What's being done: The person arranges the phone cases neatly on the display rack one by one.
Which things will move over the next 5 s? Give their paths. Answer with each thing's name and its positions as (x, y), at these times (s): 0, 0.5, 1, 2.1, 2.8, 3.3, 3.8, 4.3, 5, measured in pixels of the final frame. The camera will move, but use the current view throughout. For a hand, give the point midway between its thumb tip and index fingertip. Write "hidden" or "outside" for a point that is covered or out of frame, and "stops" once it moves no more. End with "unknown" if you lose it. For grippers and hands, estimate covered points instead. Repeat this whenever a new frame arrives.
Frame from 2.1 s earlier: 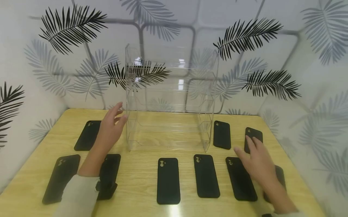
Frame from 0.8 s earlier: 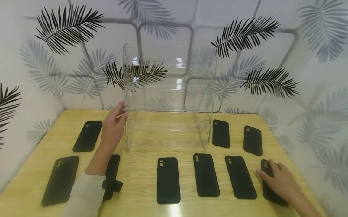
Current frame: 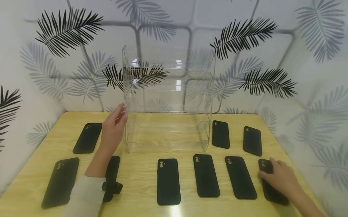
black phone case: (273, 181) (270, 172) (251, 151) (211, 89) (198, 65) (192, 63) (191, 67) stops
right hand: (259, 160) (256, 152) (239, 133) (204, 77) (194, 54) (188, 53) (186, 57) stops

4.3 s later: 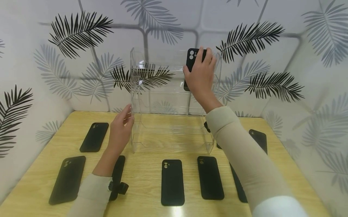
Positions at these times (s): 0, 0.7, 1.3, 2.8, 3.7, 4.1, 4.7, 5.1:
black phone case: (242, 183) (242, 183) (242, 183) (242, 183) (245, 181) (244, 172) (233, 132) (216, 116)
right hand: (192, 60) (191, 61) (198, 77) (230, 156) (229, 159) (231, 151) (222, 115) (207, 100)

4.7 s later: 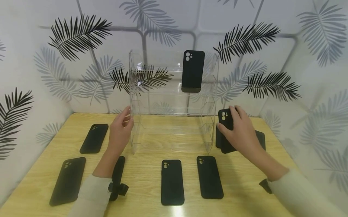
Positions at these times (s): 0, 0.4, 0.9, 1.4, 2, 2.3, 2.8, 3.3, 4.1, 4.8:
black phone case: (230, 131) (213, 115) (193, 99) (177, 75) (169, 63) (169, 64) (170, 70) stops
right hand: (220, 115) (205, 100) (187, 86) (173, 63) (167, 51) (166, 53) (166, 58) (169, 59) (167, 59) (199, 80)

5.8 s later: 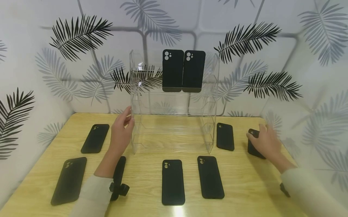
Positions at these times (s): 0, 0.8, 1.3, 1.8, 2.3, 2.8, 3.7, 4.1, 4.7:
black phone case: (257, 143) (257, 143) (258, 144) (258, 140) (250, 133) (243, 122) (199, 90) (181, 79) (160, 64)
right hand: (248, 127) (247, 131) (248, 133) (249, 127) (242, 120) (237, 107) (195, 77) (176, 67) (157, 54)

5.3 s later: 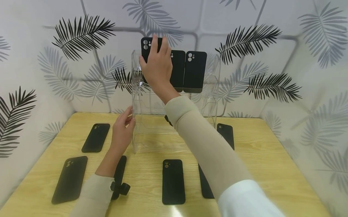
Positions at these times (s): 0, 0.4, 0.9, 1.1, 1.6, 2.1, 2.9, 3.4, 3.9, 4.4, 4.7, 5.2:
black phone case: (153, 60) (152, 66) (151, 70) stops
right hand: (151, 50) (149, 55) (149, 60) (149, 60) (149, 60) (156, 68) (205, 96) (224, 111) (221, 123) (219, 126) (220, 127) (224, 123)

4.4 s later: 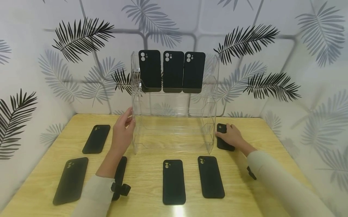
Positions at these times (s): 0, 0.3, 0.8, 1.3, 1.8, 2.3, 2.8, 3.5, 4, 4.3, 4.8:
black phone case: (226, 137) (227, 138) (231, 135) (234, 126) (227, 114) (212, 107) (199, 100) (192, 91) (191, 90) (191, 94) (193, 94)
right hand: (219, 126) (220, 127) (224, 123) (229, 114) (224, 103) (208, 96) (195, 90) (189, 82) (189, 80) (187, 84) (189, 84)

